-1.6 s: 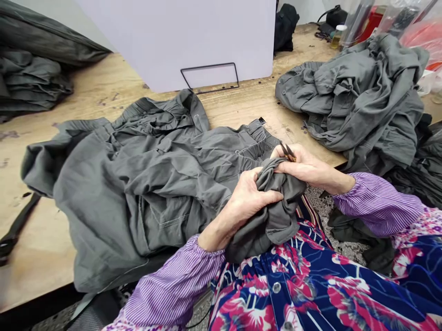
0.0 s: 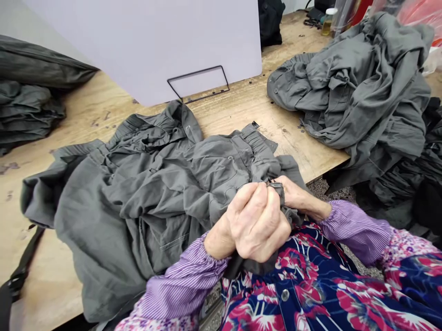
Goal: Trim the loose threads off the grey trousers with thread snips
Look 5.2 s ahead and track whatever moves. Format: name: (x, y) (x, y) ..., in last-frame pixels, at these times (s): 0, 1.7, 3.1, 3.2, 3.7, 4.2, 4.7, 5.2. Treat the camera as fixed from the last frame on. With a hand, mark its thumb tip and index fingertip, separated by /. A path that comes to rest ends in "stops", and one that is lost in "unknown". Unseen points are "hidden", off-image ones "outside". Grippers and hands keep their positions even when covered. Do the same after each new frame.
grey cargo trousers: (221, 184) (224, 197) (223, 193) (225, 191) (225, 196) stops
small metal thread snips: hidden (309, 182) (331, 163) (327, 169) (310, 195) (304, 193) (309, 192) (308, 192)
left hand: (274, 213)/(277, 222) (286, 216)/(285, 222) (310, 186)/(308, 196) (306, 182)/(305, 191) (303, 181)/(305, 188) (300, 181)/(301, 186) (291, 194)/(293, 203) (287, 192)/(290, 201)
right hand: (267, 201)/(275, 201) (291, 186)/(300, 193) (312, 172)/(317, 178) (316, 181)/(315, 177) (312, 199)/(313, 197) (306, 195)/(311, 194) (313, 197)/(315, 193) (311, 198)/(316, 193)

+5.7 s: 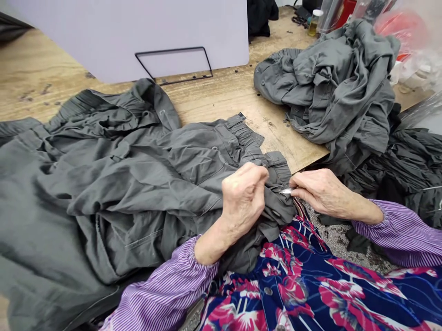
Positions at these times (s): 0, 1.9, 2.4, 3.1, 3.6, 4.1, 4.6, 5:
grey cargo trousers: (204, 184) (233, 194) (231, 180) (249, 126) (253, 144) (257, 141) (262, 133) (223, 138)
small metal thread snips: (289, 191) (297, 183) (273, 168) (240, 147) (281, 141) (252, 168) (210, 164) (220, 59)
left hand: (263, 174)/(267, 184) (189, 169)/(193, 163) (107, 180)/(109, 181) (168, 176)/(161, 183) (153, 290)/(147, 305) (215, 235)/(218, 238) (238, 242)/(242, 242) (198, 243)/(205, 245)
right hand: (291, 192)/(294, 193) (282, 189)/(284, 191) (300, 130)/(302, 137) (245, 150)/(236, 126) (284, 139)/(279, 139) (254, 165)/(251, 165) (213, 170)/(220, 164) (197, 85)/(207, 95)

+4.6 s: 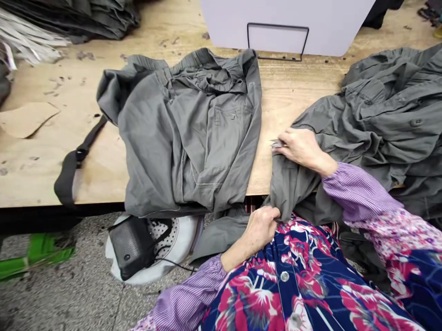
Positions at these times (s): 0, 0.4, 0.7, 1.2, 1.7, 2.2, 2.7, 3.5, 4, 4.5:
grey cargo trousers: (349, 133) (334, 125) (354, 126) (382, 119) (377, 125) (376, 130) (372, 132) (373, 127) (366, 124) (364, 123)
small metal thread snips: (278, 143) (400, 39) (350, 141) (362, 136) (372, 136) (369, 150) (343, 159) (356, 151) (308, 146) (305, 144)
left hand: (272, 221)/(276, 224) (251, 206)/(256, 211) (279, 213)/(277, 219) (314, 157)/(321, 149) (328, 166)/(317, 170) (334, 151)/(331, 160) (328, 153)/(330, 159) (305, 154)/(305, 146) (295, 147)/(300, 143) (297, 146)/(298, 150)
right hand: (279, 150)/(284, 146) (347, 63)/(342, 76) (340, 143)/(344, 147) (345, 138)/(350, 143) (355, 136)/(355, 143) (349, 151)/(348, 158) (349, 162)/(353, 163) (354, 156)/(354, 149) (318, 149)/(318, 152) (318, 147)/(314, 150)

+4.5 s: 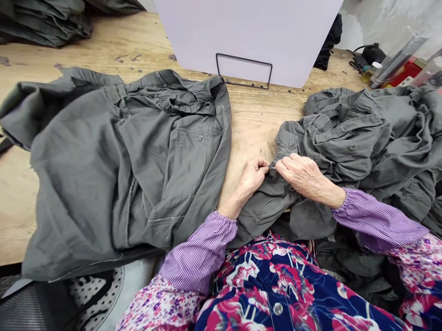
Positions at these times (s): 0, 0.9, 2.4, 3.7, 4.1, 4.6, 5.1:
grey cargo trousers: (321, 149) (329, 154) (332, 151) (328, 167) (327, 167) (326, 169) (325, 171)
small metal thread snips: (274, 167) (328, 183) (318, 179) (299, 216) (325, 215) (307, 206) (317, 206)
left hand: (268, 169)/(269, 173) (304, 165)/(302, 167) (288, 177)/(294, 182) (300, 204)/(293, 200) (298, 200)/(289, 193) stops
right hand: (287, 170)/(283, 172) (314, 179)/(317, 182) (309, 176)/(314, 181) (305, 203)/(299, 207) (314, 223)/(316, 209) (307, 206)/(305, 199) (307, 212)/(310, 198)

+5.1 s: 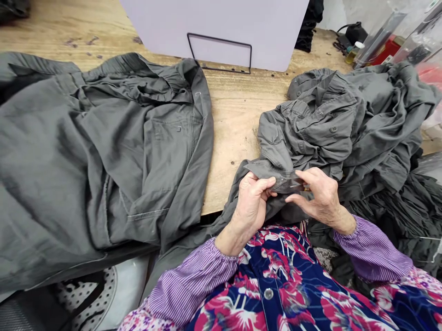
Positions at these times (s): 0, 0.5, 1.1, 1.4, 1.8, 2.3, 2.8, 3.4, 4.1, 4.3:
grey cargo trousers: (304, 149) (304, 139) (303, 139) (300, 148) (290, 144) (296, 142) (298, 139) (298, 146) (299, 147) (295, 143)
small metal thread snips: (300, 185) (308, 153) (310, 144) (313, 128) (273, 150) (283, 173) (314, 147) (282, 158) (290, 154) (293, 152)
left hand: (278, 179)/(271, 176) (279, 183)/(285, 181) (260, 167)/(249, 166) (256, 168)/(257, 166) (260, 162)/(257, 154) (276, 163)/(270, 159) (279, 164)/(268, 150) (262, 149)/(264, 160) (259, 152)/(261, 159) (288, 187)/(290, 190)
right hand: (291, 192)/(292, 178) (299, 150)/(300, 157) (291, 147)/(297, 149) (297, 124)/(303, 131) (265, 147)/(269, 151) (284, 164)/(278, 170) (293, 147)/(298, 161) (281, 161)/(280, 161) (277, 158)/(278, 161) (280, 159)/(280, 142)

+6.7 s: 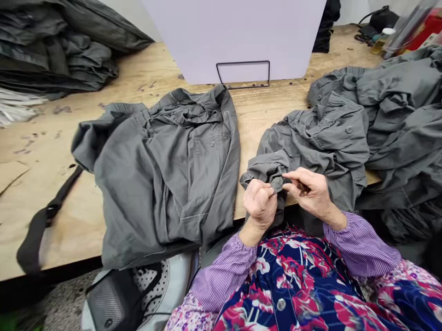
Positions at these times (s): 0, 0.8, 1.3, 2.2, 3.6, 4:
left hand: (273, 184)/(274, 195) (284, 197)/(287, 203) (286, 199)/(289, 202) (283, 194)/(288, 195) (279, 190)/(281, 190) (266, 198)/(258, 198)
right hand: (285, 187)/(283, 181) (288, 185)/(292, 191) (300, 195)/(299, 191) (297, 191)/(289, 186) (292, 189)/(282, 182) (278, 176)/(281, 177)

